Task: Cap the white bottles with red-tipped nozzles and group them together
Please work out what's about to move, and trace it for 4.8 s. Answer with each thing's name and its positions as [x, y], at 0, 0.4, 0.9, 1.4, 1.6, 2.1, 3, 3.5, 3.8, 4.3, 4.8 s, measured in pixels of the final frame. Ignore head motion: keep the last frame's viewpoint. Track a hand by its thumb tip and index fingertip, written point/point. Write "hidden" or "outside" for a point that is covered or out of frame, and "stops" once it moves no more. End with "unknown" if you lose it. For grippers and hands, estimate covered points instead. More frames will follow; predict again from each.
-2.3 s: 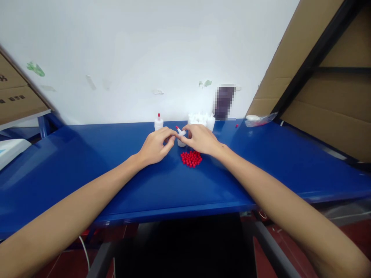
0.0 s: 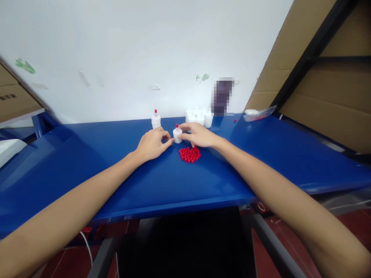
white nozzle cap: hidden hidden [191, 136] [198, 142] [198, 142] [197, 141] [196, 140] [189, 133] [188, 128] [191, 125] [196, 119]
left hand: [174, 139]/[169, 143] [177, 144]/[176, 147] [186, 152]/[191, 147] [186, 150]/[189, 143] [185, 150]/[190, 148] [186, 151]/[191, 151] [176, 146]/[179, 147] [178, 145]/[179, 146] [178, 145]/[180, 146] [178, 144]/[177, 146] [178, 138]/[177, 138]
right hand: [178, 135]/[174, 131] [185, 125]/[179, 120] [187, 125]/[182, 121] [195, 116]/[193, 120] [196, 120]/[204, 129] [192, 141]/[193, 139] [195, 143]/[192, 137] [188, 140]/[189, 136] [188, 133]/[184, 128] [190, 131]/[186, 124] [194, 126]/[191, 120]

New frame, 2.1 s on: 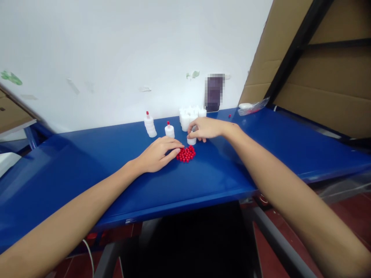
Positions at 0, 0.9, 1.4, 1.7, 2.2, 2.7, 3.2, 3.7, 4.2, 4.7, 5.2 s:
white nozzle cap: [192, 140] [191, 139] [183, 133] [181, 127] [184, 124] [188, 117] [183, 128] [181, 131] [173, 131] [170, 132] [169, 129]
small red tip: hidden [174, 144] hidden hidden hidden hidden [171, 127] [171, 128] [169, 125] [166, 124] [163, 124]
left hand: [180, 151]/[186, 150] [172, 147]/[174, 147] [173, 145]/[175, 146] [173, 145]/[175, 146] [173, 144]/[173, 146] [172, 139]/[171, 139] [170, 132]/[172, 128] [171, 131]/[173, 130] [168, 127]/[171, 125] [173, 133]/[175, 130] [164, 125]/[164, 126]
right hand: [187, 140]/[188, 138] [190, 142]/[187, 136] [182, 139]/[184, 136] [182, 132]/[177, 127] [184, 130]/[180, 124] [188, 125]/[184, 119] [181, 134]/[182, 130] [176, 138]/[172, 130] [162, 130]/[170, 137] [166, 130]/[179, 140] [166, 130]/[167, 129]

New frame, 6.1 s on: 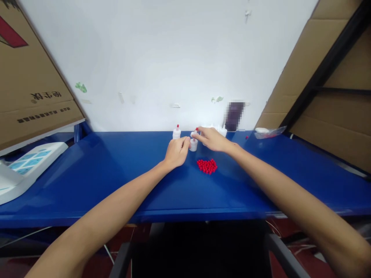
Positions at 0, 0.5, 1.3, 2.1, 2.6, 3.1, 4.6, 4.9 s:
white nozzle cap: [195, 135] [196, 143] stops
white nozzle cap: hidden hidden hidden hidden hidden [205, 137] [198, 135] [197, 137]
small red tip: hidden hidden [197, 162] [193, 145] hidden hidden hidden hidden
left hand: [189, 138]/[189, 149] [194, 155]/[188, 161] [195, 163]/[194, 163] [192, 145]/[191, 146] [194, 146]/[195, 144] [189, 146]/[194, 140] [193, 150]/[200, 142] [191, 149]/[195, 149]
right hand: [191, 135]/[195, 138] [194, 141]/[196, 142] [196, 134]/[194, 135] [196, 137]/[196, 142] [193, 144]/[195, 147] [201, 141]/[199, 140] [201, 133]/[191, 124] [199, 135]/[189, 125]

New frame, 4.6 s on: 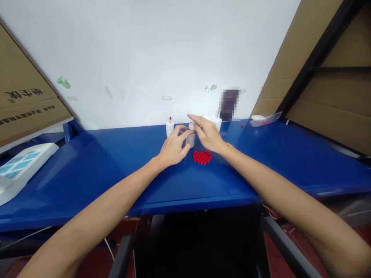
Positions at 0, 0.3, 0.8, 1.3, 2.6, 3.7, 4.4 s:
white nozzle cap with red tip: [191, 141] [191, 141] [189, 138] [178, 131] stops
white nozzle cap: [191, 144] [191, 144] [190, 143] [179, 136] stops
white nozzle cap: [191, 136] [191, 136] [189, 134] [178, 128] stops
white nozzle cap: [192, 127] [190, 128] [189, 130] [178, 124] stops
white nozzle cap: hidden hidden hidden hidden [198, 129] [191, 134] [191, 134]
white nozzle cap: hidden hidden hidden hidden [198, 136] [191, 140] [191, 140]
small red tip: hidden hidden [190, 124] [177, 118] stops
left hand: [187, 142]/[194, 133] [185, 141]/[190, 142] [187, 147]/[194, 143] [182, 142]/[182, 136] [192, 152]/[195, 155] [193, 157]/[196, 154] [194, 157]/[195, 154]
right hand: [195, 124]/[184, 115] [193, 126]/[182, 117] [193, 125]/[187, 117] [207, 115]/[205, 124] [201, 127]/[199, 126] [189, 131]/[188, 135] [189, 131]/[187, 136]

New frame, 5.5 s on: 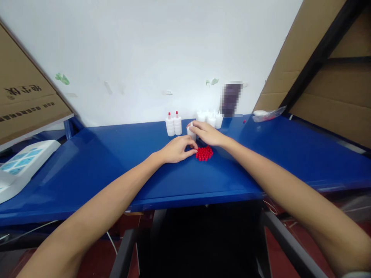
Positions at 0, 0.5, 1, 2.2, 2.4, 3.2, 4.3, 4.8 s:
white nozzle cap: [191, 129] [191, 129] [191, 130] [191, 129] [190, 130] [195, 132] [199, 132] [199, 130]
small red tip: hidden hidden hidden [197, 151] [197, 149] [189, 129] hidden [198, 124]
left hand: [197, 151]/[197, 151] [196, 152]/[199, 152] [197, 152]/[199, 151] [197, 151]/[198, 152] [198, 150]/[198, 151] [190, 132]/[188, 132] [193, 146]/[191, 146] [192, 146]/[191, 147]
right hand: [189, 126]/[188, 132] [189, 127]/[189, 132] [190, 127]/[188, 132] [189, 127]/[188, 132] [188, 130]/[185, 133] [192, 135]/[189, 137] [194, 124]/[196, 134] [191, 127]/[194, 133]

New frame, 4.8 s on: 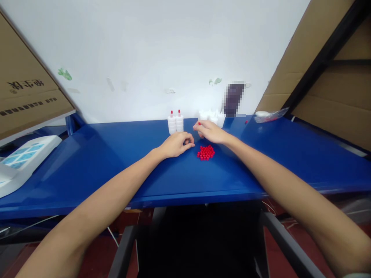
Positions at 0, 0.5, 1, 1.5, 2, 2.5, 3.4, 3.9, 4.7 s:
small red tip: [194, 144] hidden hidden hidden [196, 131] hidden hidden [196, 132] hidden
left hand: [194, 145]/[193, 146] [193, 145]/[192, 146] [193, 145]/[191, 146] [194, 141]/[193, 142] [195, 132]/[196, 132] [192, 132]/[195, 131] [193, 135]/[199, 126] [195, 133]/[195, 134] [194, 131]/[186, 144]
right hand: [193, 126]/[196, 132] [195, 121]/[201, 135] [190, 130]/[198, 137] [194, 120]/[201, 134] [194, 121]/[196, 133] [189, 130]/[190, 131] [197, 126]/[197, 129] [200, 120]/[198, 129] [196, 120]/[199, 133]

